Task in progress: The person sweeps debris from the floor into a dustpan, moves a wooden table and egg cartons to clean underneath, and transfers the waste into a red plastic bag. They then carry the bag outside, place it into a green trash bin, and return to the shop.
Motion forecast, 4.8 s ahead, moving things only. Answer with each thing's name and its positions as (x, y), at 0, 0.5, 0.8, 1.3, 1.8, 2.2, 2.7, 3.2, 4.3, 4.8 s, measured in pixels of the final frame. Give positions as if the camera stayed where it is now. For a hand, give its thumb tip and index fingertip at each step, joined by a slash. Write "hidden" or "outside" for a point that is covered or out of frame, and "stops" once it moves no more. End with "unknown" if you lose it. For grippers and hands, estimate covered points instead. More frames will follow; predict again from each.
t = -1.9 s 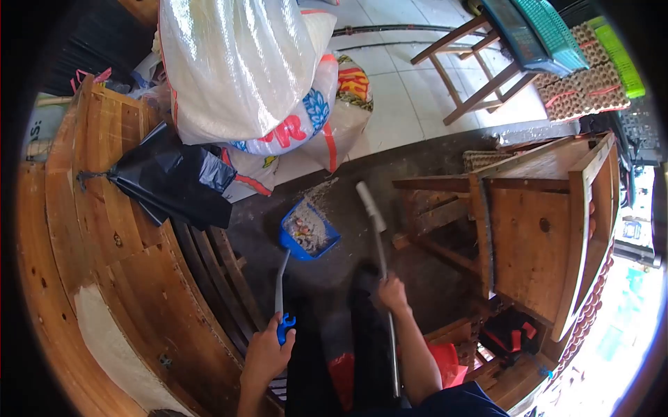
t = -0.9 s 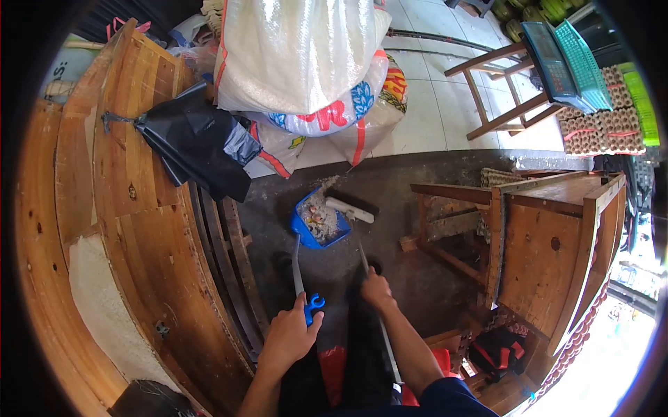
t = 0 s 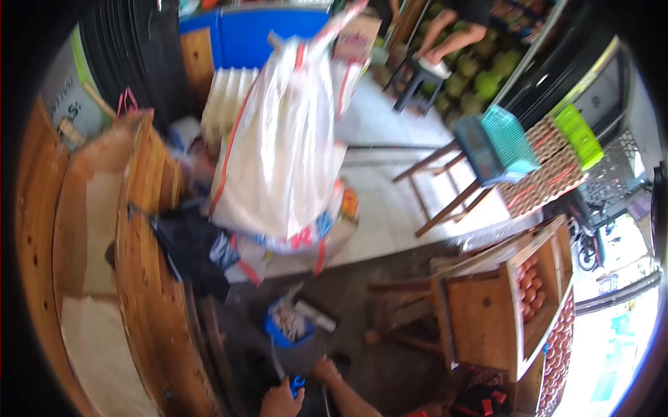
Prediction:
blue long-handled dustpan: (288, 324) (280, 331) (274, 326) (272, 324) (275, 321) (274, 321) (278, 343) (270, 358) (250, 363) (247, 362)
white-headed broom with metal handle: (318, 334) (312, 331) (334, 338) (326, 345) (329, 349) (331, 358) (359, 338) (317, 332) (302, 343) (291, 323)
left hand: (306, 391)/(296, 383) (295, 384)/(290, 379) (289, 387)/(283, 382) (282, 391)/(267, 377) (289, 390)/(275, 378) (286, 399)/(271, 384) outside outside stops
right hand: (318, 363)/(326, 354) (310, 363)/(313, 362) (334, 365)/(339, 363) (333, 363)/(337, 360) (331, 365)/(337, 361) (343, 386)/(346, 377) (371, 357)/(374, 347) (321, 356)/(326, 342) (316, 359)/(312, 344) (305, 342)/(304, 329)

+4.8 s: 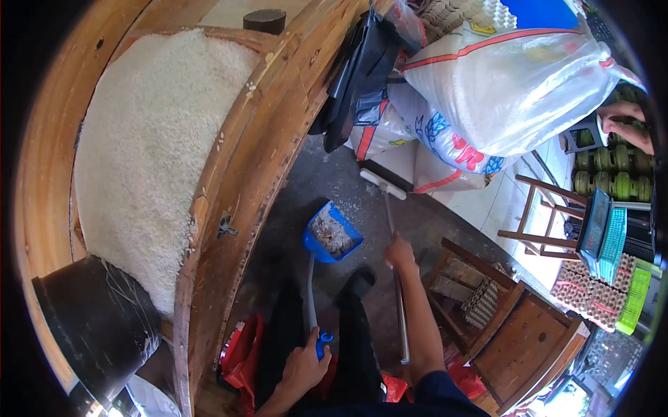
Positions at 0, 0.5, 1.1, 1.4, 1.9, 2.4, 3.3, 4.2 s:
blue long-handled dustpan: (331, 234) (330, 235) (326, 241) (333, 239) (342, 237) (340, 240) (339, 232) (347, 233)
white-headed broom with metal handle: (391, 223) (379, 232) (366, 261) (386, 245) (389, 243) (369, 264) (381, 243) (375, 254)
left hand: (327, 350)/(314, 330) (331, 350)/(317, 330) (343, 348)/(326, 329) (343, 347)/(327, 329) (332, 349)/(320, 329) (335, 351)/(322, 331) (336, 347)/(322, 326) (336, 345)/(321, 324)
right hand: (392, 251)/(396, 238) (387, 253)/(387, 238) (372, 287)/(373, 268) (390, 272)/(392, 254) (385, 276)/(391, 260) (375, 287)/(379, 277) (392, 263)/(391, 255) (374, 281)/(378, 266)

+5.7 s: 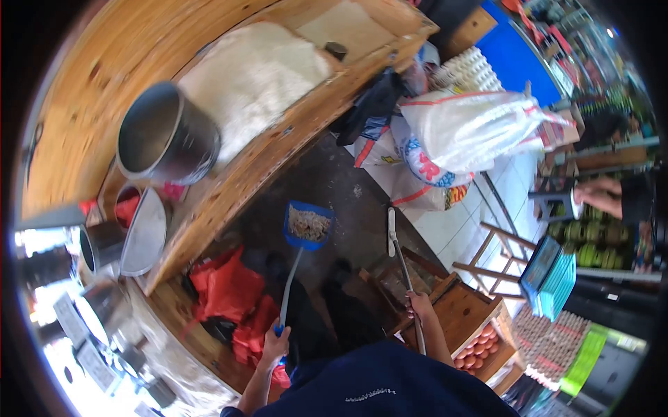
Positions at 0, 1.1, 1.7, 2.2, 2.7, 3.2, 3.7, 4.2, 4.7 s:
blue long-handled dustpan: (308, 226) (313, 183) (314, 229) (304, 250) (300, 250) (293, 252) (288, 254) (286, 255) (282, 255)
white-headed broom with metal handle: (404, 268) (391, 281) (383, 256) (371, 243) (360, 232) (348, 237) (342, 236) (337, 244) (348, 234)
left hand: (289, 328)/(282, 318) (303, 278)/(301, 280) (292, 318)/(288, 320) (286, 314)/(282, 319) (298, 307)/(293, 311) (298, 306)/(293, 309) (300, 304)/(295, 306) (300, 306)/(294, 308) (294, 307)/(285, 305)
right hand: (409, 291)/(407, 297) (407, 298)/(403, 310) (384, 267)/(383, 274) (375, 255)/(373, 257) (357, 249)/(361, 238) (347, 254)/(353, 245) (343, 253)/(349, 241) (341, 263)/(345, 251) (356, 249)/(359, 239)

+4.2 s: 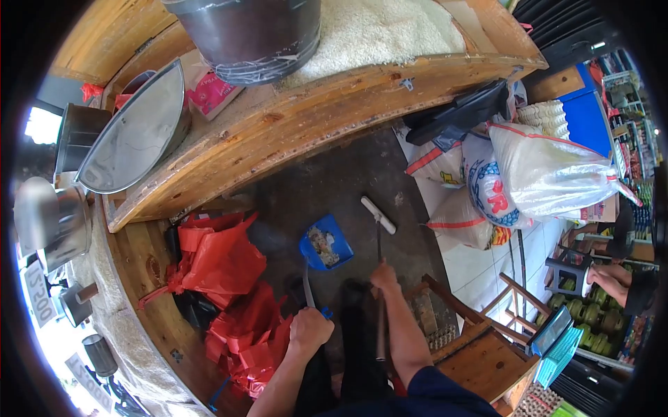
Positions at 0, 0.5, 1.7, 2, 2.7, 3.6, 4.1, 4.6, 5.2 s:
blue long-handled dustpan: (325, 245) (323, 244) (319, 239) (321, 240) (321, 239) (358, 230) (394, 222) (395, 226) (397, 227)
white-headed broom with metal handle: (379, 250) (400, 243) (360, 248) (396, 216) (361, 259) (438, 327) (361, 355) (361, 298) (378, 269)
left hand: (324, 317)/(311, 317) (312, 317)/(298, 309) (320, 303)/(311, 302) (314, 310)/(304, 307) (319, 305)/(311, 303) (413, 260)/(402, 252) (464, 223)/(458, 221) (462, 237)/(461, 234) (469, 240)/(467, 236)
right hand: (377, 275)/(383, 261) (406, 264)/(409, 253) (371, 267)/(368, 260) (394, 239)/(394, 233) (365, 280)/(364, 266) (433, 345)/(430, 337) (342, 374)/(334, 370) (358, 278)/(356, 275) (368, 262)/(368, 260)

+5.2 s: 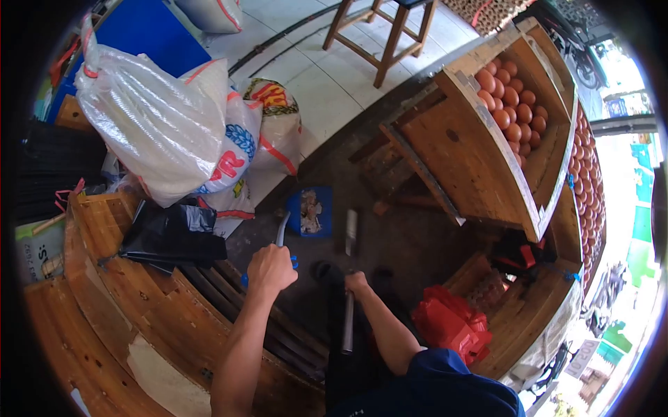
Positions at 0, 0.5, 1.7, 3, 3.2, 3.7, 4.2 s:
blue long-handled dustpan: (308, 213) (310, 212) (323, 216) (357, 205) stops
white-headed broom with metal handle: (351, 263) (412, 269) (471, 267) (461, 292) (470, 293) (460, 246) (445, 231)
left hand: (284, 267)/(281, 264) (279, 268)/(278, 264) (292, 269)/(293, 258) (412, 358)/(408, 345) (406, 366)/(397, 362) (427, 256)/(427, 255) (411, 236)/(412, 229)
right hand: (346, 280)/(345, 276) (402, 283)/(402, 287) (465, 278)/(466, 275) (456, 311)/(454, 307) (465, 308)/(463, 303) (444, 272)/(449, 269) (427, 249)/(436, 247)

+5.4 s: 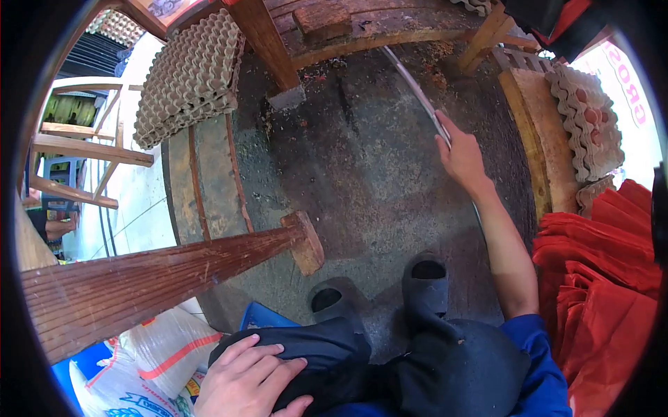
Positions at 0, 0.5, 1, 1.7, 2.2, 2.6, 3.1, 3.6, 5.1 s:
white-headed broom with metal handle: (425, 102) (441, 139) (427, 135) (414, 114) (423, 103) (430, 133) (437, 163) (431, 180) (430, 126)
right hand: (440, 138)/(439, 114) (459, 179)/(461, 148) (444, 177)/(443, 145) (451, 155)/(440, 128) (458, 148)/(449, 118) (484, 213)/(479, 177) (493, 241)/(490, 204) (483, 252)/(479, 215) (472, 180)/(467, 147)

